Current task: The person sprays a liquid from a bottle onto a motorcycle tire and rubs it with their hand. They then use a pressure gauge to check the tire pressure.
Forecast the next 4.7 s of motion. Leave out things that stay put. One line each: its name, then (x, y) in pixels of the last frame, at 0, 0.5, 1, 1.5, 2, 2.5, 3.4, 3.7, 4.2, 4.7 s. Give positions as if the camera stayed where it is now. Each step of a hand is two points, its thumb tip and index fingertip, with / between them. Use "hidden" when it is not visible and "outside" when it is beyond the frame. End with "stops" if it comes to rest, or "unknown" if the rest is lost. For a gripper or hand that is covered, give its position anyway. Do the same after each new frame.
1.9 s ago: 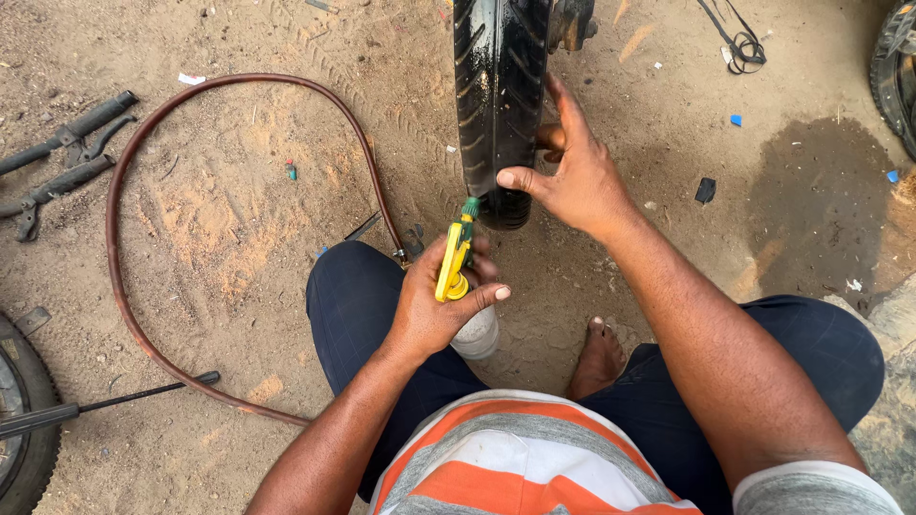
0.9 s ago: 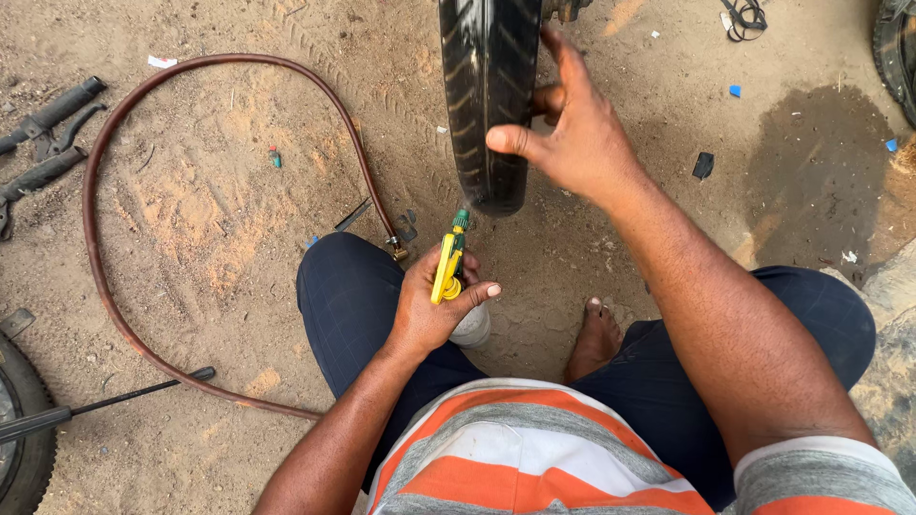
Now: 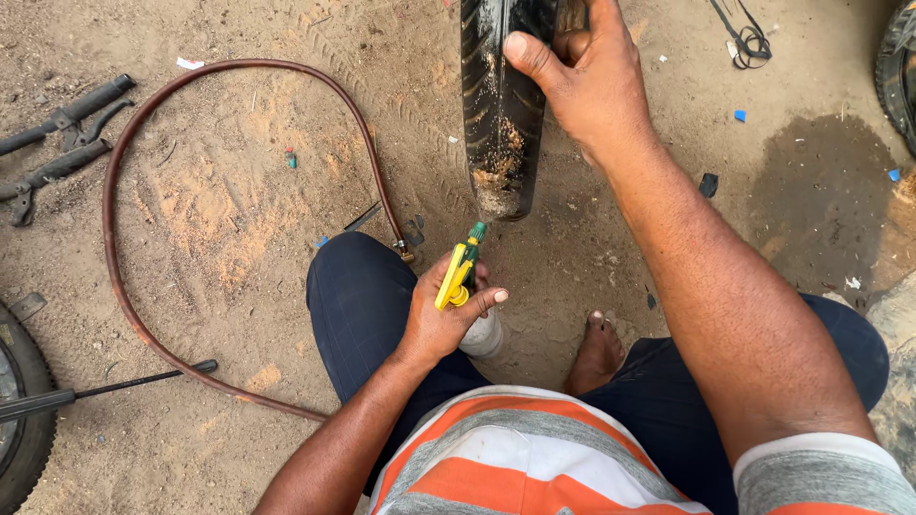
spray bottle with yellow and green trigger head: (467, 298) (461, 293) (459, 296) (467, 306) (458, 296) (454, 284) (474, 304) (505, 312) stops
motorcycle front wheel with black tire: (504, 93) (505, 79) (511, 87) (510, 70) (500, 71) (495, 71) (497, 80) stops
left hand: (505, 296)/(487, 262) (497, 290)/(481, 251) (495, 297)/(479, 256) (505, 298)/(488, 267) (491, 283)/(477, 239) (474, 264)/(463, 215) (503, 288)/(495, 251) (542, 292)/(527, 279) (550, 296)/(536, 281) (548, 296)/(541, 282)
right hand: (513, 50)/outside (489, 182)/(582, 67) (481, 159)/(589, 64) (492, 202)/(570, 88) (484, 196)/(565, 77) (484, 152)/(557, 50) (503, 217)/(533, 154) (552, 229)/(567, 214) (548, 233)/(566, 241) (545, 235)/(560, 228)

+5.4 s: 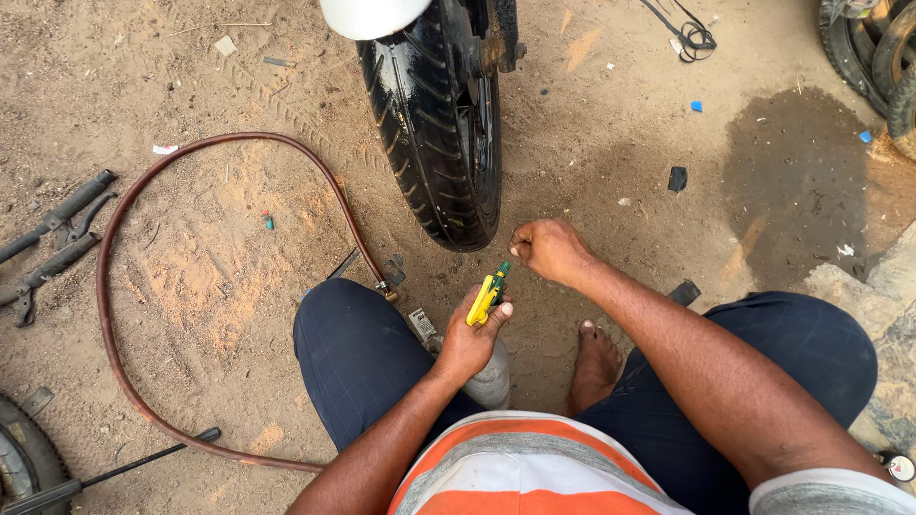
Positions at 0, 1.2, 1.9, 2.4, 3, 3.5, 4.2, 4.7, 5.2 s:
spray bottle with yellow and green trigger head: (484, 336) (493, 341) (451, 357) (438, 359) (421, 352) (420, 345) stops
motorcycle front wheel with black tire: (435, 114) (435, 114) (435, 114) (428, 126) (401, 124) (325, 168) stops
left hand: (511, 307)/(502, 296) (519, 316)/(510, 309) (466, 327)/(456, 314) (448, 323)/(437, 301) (429, 320)/(414, 283) (428, 313)/(414, 280) (426, 310)/(409, 277) (421, 310)/(407, 278) (416, 312)/(403, 278)
right hand: (505, 247)/(518, 252) (504, 267)/(521, 272) (505, 257)/(512, 238) (447, 245)/(473, 177) (418, 174)/(455, 108) (425, 177)/(405, 114) (428, 178)/(418, 118) (436, 195)/(429, 154) (478, 181)/(483, 144)

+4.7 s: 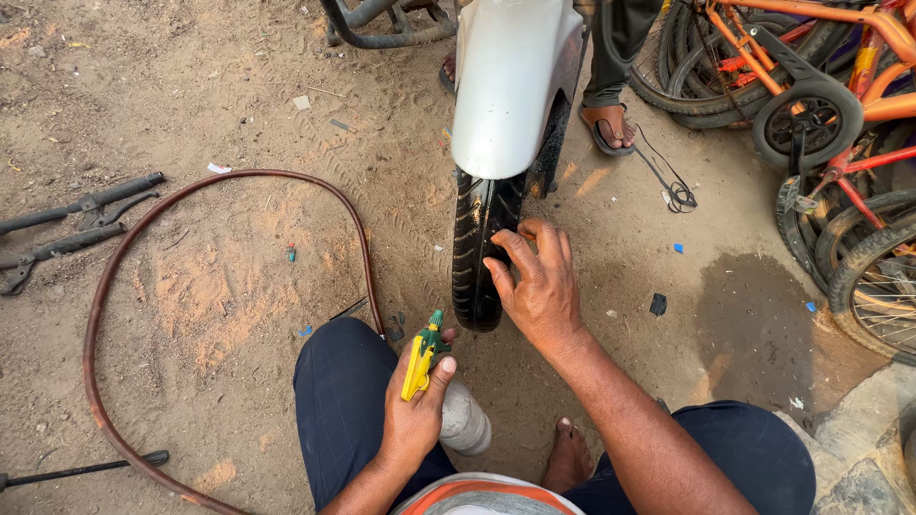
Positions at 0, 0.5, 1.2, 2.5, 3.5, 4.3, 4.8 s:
spray bottle with yellow and green trigger head: (439, 391) (438, 389) (438, 390) (449, 350) (442, 377) (430, 398) (436, 398)
left hand: (451, 361)/(442, 330) (449, 360)/(440, 329) (450, 364)/(443, 335) (474, 316)/(466, 300) (463, 348)/(454, 314) (442, 372)/(423, 336) (450, 369)/(439, 342)
right hand: (488, 266)/(496, 233) (526, 263)/(539, 236) (525, 271)/(498, 233) (543, 334)/(554, 304) (530, 335)/(537, 296) (470, 315)/(498, 235) (589, 314)/(612, 280)

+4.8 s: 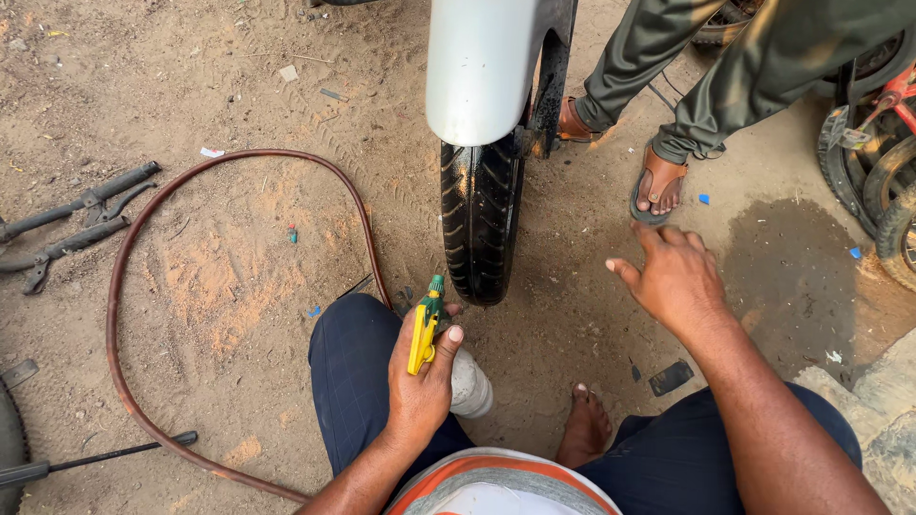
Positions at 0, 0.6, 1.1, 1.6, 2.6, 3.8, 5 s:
spray bottle with yellow and green trigger head: (447, 358) (456, 372) (459, 375) (463, 381) (471, 388) (538, 366) (527, 290)
left hand: (459, 329)/(447, 302) (468, 338)/(458, 324) (472, 351)/(456, 327) (475, 349)/(457, 328) (484, 350)/(471, 342) (557, 364)/(552, 333) (540, 274)/(513, 252)
right hand: (607, 263)/(633, 224) (591, 289)/(607, 251) (587, 296)/(600, 256) (584, 301)/(595, 260) (584, 309)/(592, 272) (679, 306)/(671, 293) (561, 333)/(550, 261)

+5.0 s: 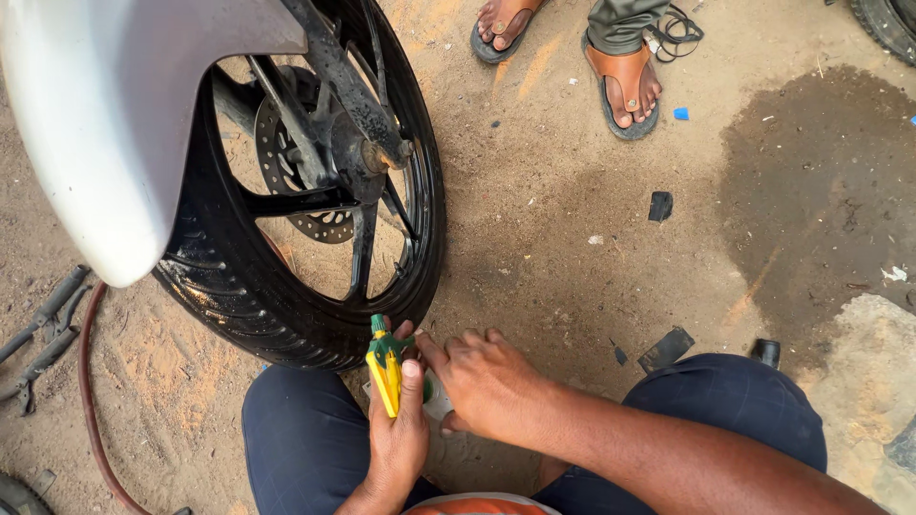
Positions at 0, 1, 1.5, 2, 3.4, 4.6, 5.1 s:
spray bottle with yellow and green trigger head: (401, 383) (470, 348) (469, 366) (500, 358) (563, 337) (512, 355) (492, 361)
motorcycle front wheel with black tire: (308, 186) (308, 186) (307, 218) (351, 186) (429, 112) (423, 93) (423, 93)
left hand: (409, 364)/(388, 327) (299, 365)/(251, 312) (281, 341)/(281, 273) (365, 310)/(326, 254) (510, 277)/(433, 212) (479, 373)/(443, 294) (507, 400)/(492, 331)
right hand: (449, 428)/(429, 333) (450, 337)/(464, 314) (442, 327)/(455, 287) (476, 300)/(497, 295) (551, 255)/(572, 239) (486, 310)/(529, 269) (535, 402)/(565, 314)

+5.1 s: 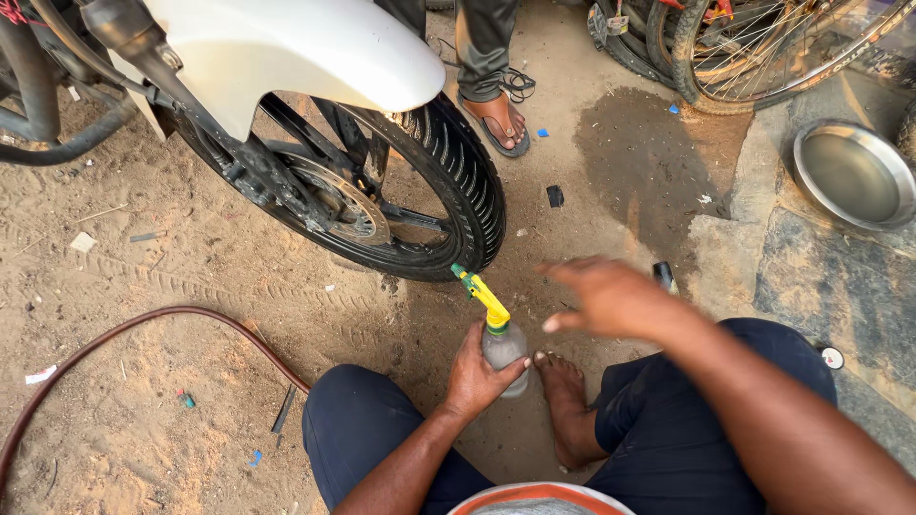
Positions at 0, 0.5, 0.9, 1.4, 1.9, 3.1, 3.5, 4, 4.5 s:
spray bottle with yellow and green trigger head: (501, 340) (491, 333) (527, 319) (489, 332) (481, 339) (536, 333) (648, 322) outside outside
left hand: (527, 363)/(490, 319) (513, 354)/(479, 309) (551, 340)/(514, 292) (513, 342)/(478, 303) (508, 354)/(466, 316) (565, 353)/(523, 306) (653, 379)/(602, 292) (551, 391)/(536, 357) (517, 403)/(507, 373)
right hand: (554, 326)/(543, 260) (722, 278)/(689, 273) (668, 332)/(652, 326) (676, 417)/(675, 415) (667, 398)/(659, 395) (665, 329)/(675, 302) (659, 317)/(648, 300) outside outside

